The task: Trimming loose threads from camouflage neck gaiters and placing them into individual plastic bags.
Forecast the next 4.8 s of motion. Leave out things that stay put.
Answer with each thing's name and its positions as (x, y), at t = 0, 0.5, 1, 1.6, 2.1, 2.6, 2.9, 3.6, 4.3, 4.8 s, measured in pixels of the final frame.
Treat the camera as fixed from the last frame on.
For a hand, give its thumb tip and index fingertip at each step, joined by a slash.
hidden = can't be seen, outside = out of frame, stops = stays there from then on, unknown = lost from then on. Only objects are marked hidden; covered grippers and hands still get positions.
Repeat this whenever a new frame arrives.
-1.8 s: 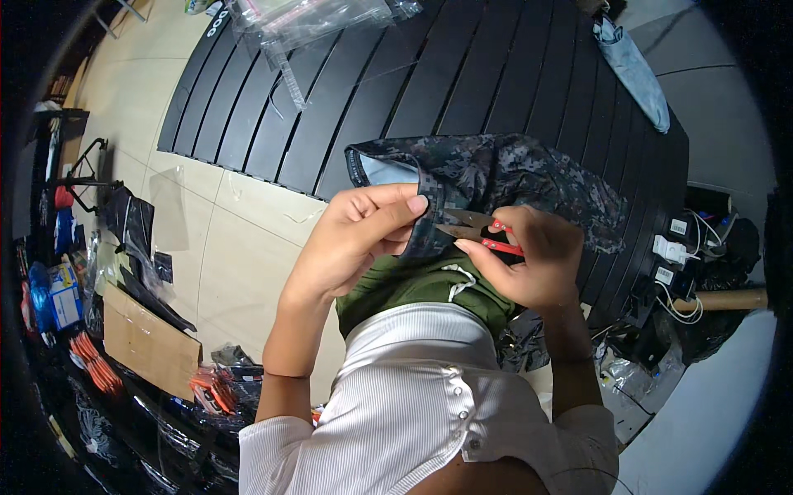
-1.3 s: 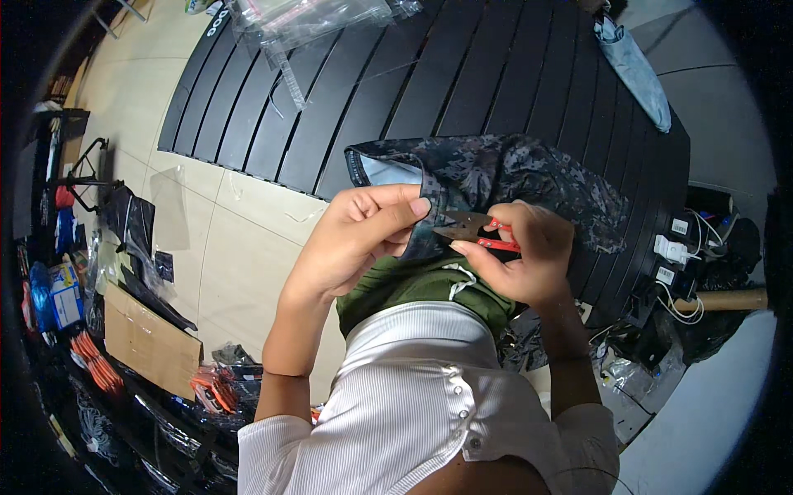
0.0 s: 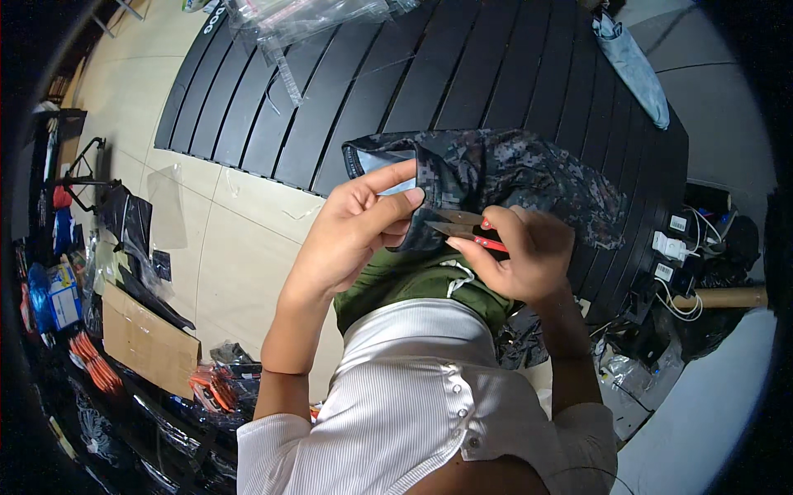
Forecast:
camouflage fabric gaiter with red logo: (486, 178) (483, 179) (482, 180) (483, 180) (483, 178) (484, 179) (481, 180) (509, 184) (466, 160) (532, 216)
red-handled thread snips: (472, 230) (471, 237) (479, 234) (476, 236) (478, 228) (479, 228) (481, 245) (619, 240) (615, 267) (632, 284)
left hand: (417, 191)/(427, 166) (418, 199)/(429, 173) (420, 203)/(415, 161) (419, 208)/(417, 162) (421, 212)/(417, 158) (423, 216)/(420, 162) (419, 211)/(417, 156) (353, 147)/(354, 127) (585, 214)/(590, 198) (619, 244)/(612, 242)
right hand: (457, 243)/(486, 219) (458, 250)/(485, 225) (464, 253)/(491, 223) (464, 251)/(485, 227) (464, 245)/(492, 218) (467, 244)/(490, 222) (467, 262)/(491, 234) (607, 236)/(614, 249) (592, 253)/(607, 266) (617, 269)/(630, 284)

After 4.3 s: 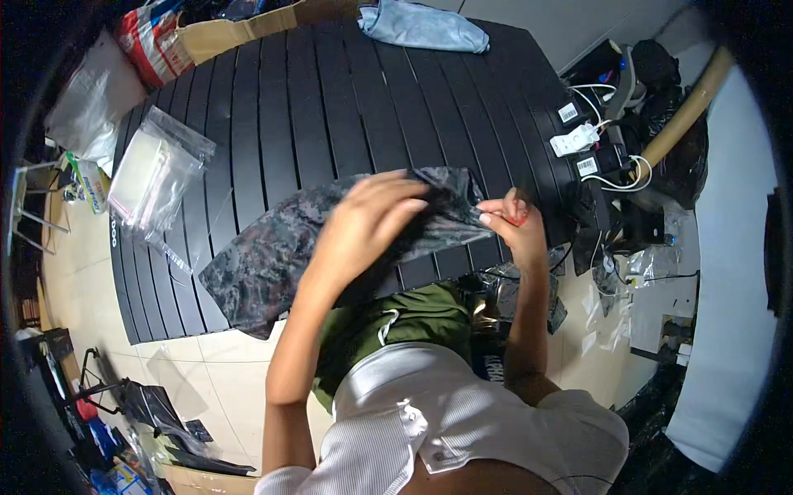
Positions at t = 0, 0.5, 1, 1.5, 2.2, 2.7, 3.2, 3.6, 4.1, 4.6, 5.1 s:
camouflage fabric gaiter with red logo: (316, 235) (379, 244) (383, 247) (376, 255) stops
red-handled thread snips: (515, 213) (535, 216) (529, 202) (487, 225) (475, 222) (468, 247) (486, 217) (481, 219) (479, 227) (501, 225) (484, 228)
left hand: (411, 209)/(412, 190) (478, 201)/(477, 202) (472, 185)/(473, 182) (448, 181)/(454, 156) (448, 184)/(457, 171) (447, 181)/(454, 160) (446, 181)/(458, 151) (444, 181)/(458, 151) (445, 180)/(458, 146) (448, 182)/(459, 148) (450, 190)/(466, 161)
right hand: (483, 219)/(506, 218) (506, 218)/(534, 218) (508, 194)/(515, 206) (468, 228)/(485, 229) (458, 224)/(478, 228) (449, 247)/(477, 244) (466, 223)/(488, 226) (466, 223)/(487, 227) (464, 230)/(489, 233) (479, 232)/(504, 226) (467, 240)/(496, 231)

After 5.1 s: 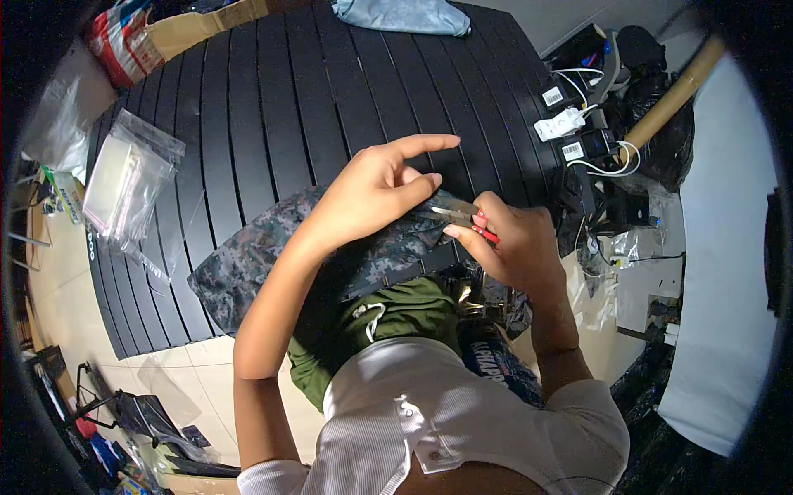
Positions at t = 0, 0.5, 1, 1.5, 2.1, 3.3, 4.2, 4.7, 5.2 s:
camouflage fabric gaiter with red logo: (352, 256) (352, 257) (351, 257) (352, 258) (352, 254) (349, 256) (348, 228) (262, 328) (267, 356)
red-handled thread snips: (471, 220) (465, 221) (491, 228) (492, 217) (515, 188) (513, 182) (513, 209) stops
left hand: (435, 182)/(451, 150) (435, 185)/(453, 151) (439, 188)/(458, 155) (449, 183)/(463, 158) (429, 186)/(443, 168) (430, 173)/(446, 161) (270, 214)/(262, 191) (154, 387)/(151, 381) (100, 399)/(93, 385)
right hand: (454, 233)/(484, 223) (453, 234)/(481, 225) (467, 245)/(503, 234) (471, 230)/(499, 219) (499, 179)/(518, 197) (501, 180)/(518, 195) (499, 166)/(485, 146) (355, 344)/(369, 347) (543, 194)/(518, 178)

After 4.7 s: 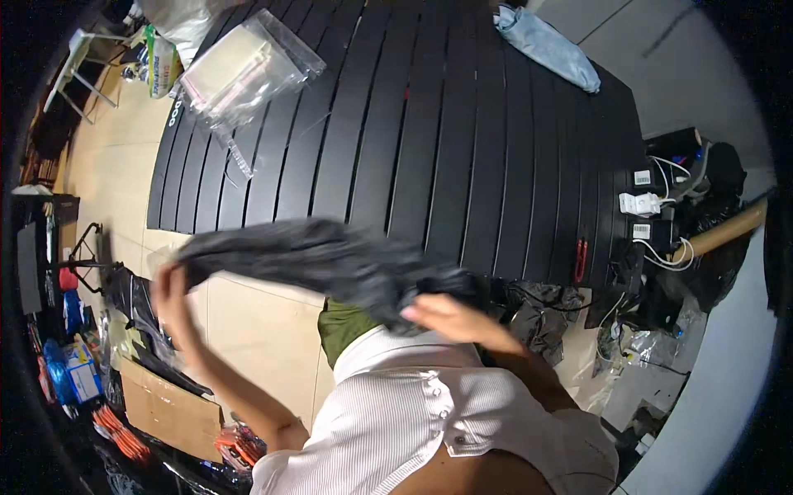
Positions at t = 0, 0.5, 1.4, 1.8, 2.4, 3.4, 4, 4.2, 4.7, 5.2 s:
camouflage fabric gaiter with red logo: (325, 260) (371, 266) (428, 202) (442, 209) (459, 150) (436, 128) (455, 143) (465, 135) (486, 150) (468, 121)
left hand: (176, 268)/(174, 261) (117, 247)/(117, 232) (282, 132)/(287, 125) (259, 190)/(267, 143) (202, 139)/(211, 114) (206, 115)/(194, 95) (197, 123)/(198, 104) (185, 127)/(180, 110) (176, 124)/(170, 109) (218, 55)/(217, 38)
right hand: (407, 312)/(414, 321) (622, 245)/(608, 226) (562, 192)/(554, 197) (603, 191)/(593, 193) (644, 175)/(628, 161) (666, 180)/(657, 163) (664, 183)/(655, 167) (662, 186)/(654, 169) (672, 196)/(671, 189) (650, 146)/(649, 130)

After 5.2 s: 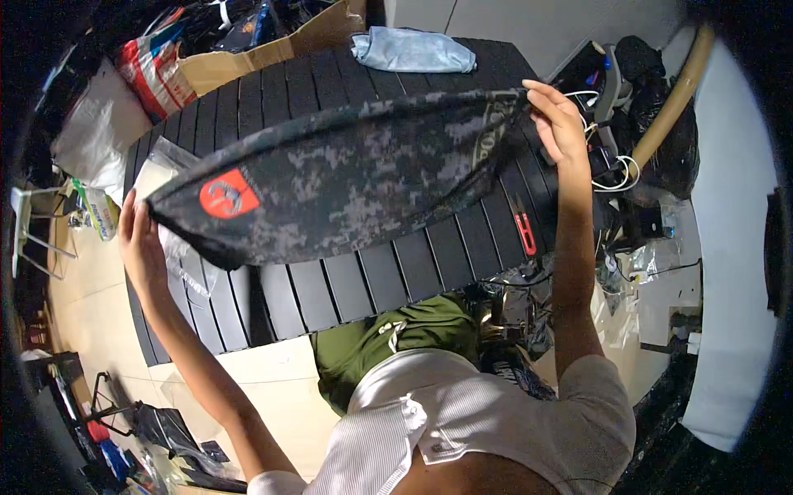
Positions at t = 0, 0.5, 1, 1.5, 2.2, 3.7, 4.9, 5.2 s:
camouflage fabric gaiter with red logo: (347, 176) (343, 191) (364, 236) (368, 218) (370, 216) (374, 178) (359, 241) (357, 245)
left hand: (137, 207)/(131, 190) (195, 290)/(181, 273) (216, 306)/(205, 296) (209, 241)/(196, 233) (237, 243)/(234, 227) (444, 115)/(458, 117) (215, 304)/(207, 293) (243, 286)/(231, 275)
right hand: (535, 94)/(528, 79) (546, 172)/(543, 154) (522, 196)/(525, 195) (485, 155)/(488, 152) (465, 166)/(459, 153) (451, 222)/(377, 231) (493, 175)/(490, 160) (469, 180)/(467, 167)

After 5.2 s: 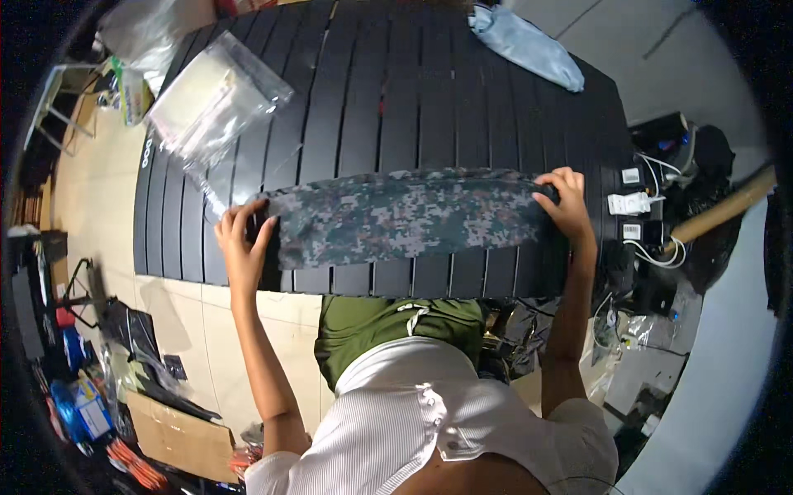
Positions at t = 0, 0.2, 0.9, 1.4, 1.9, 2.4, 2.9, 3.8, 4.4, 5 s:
camouflage fabric gaiter with red logo: (409, 217) (403, 216) (404, 215) (409, 214) (419, 209) (383, 217) (349, 221) (335, 222) (378, 217) (374, 220)
left hand: (269, 220)/(259, 204) (266, 216)/(256, 203) (253, 212)/(250, 200) (293, 221)/(286, 193) (292, 224)/(269, 192) (452, 204)/(468, 207) (295, 209)/(306, 217) (330, 230)/(296, 208) (398, 316)/(414, 283) (360, 270)/(367, 255)
right hand: (538, 195)/(542, 182) (544, 194)/(549, 185) (543, 179)/(546, 162) (522, 188)/(522, 165) (538, 199)/(558, 192) (476, 229)/(490, 210) (520, 283)/(526, 219) (415, 211)/(400, 192) (444, 305)/(439, 272) (432, 269)/(429, 253)

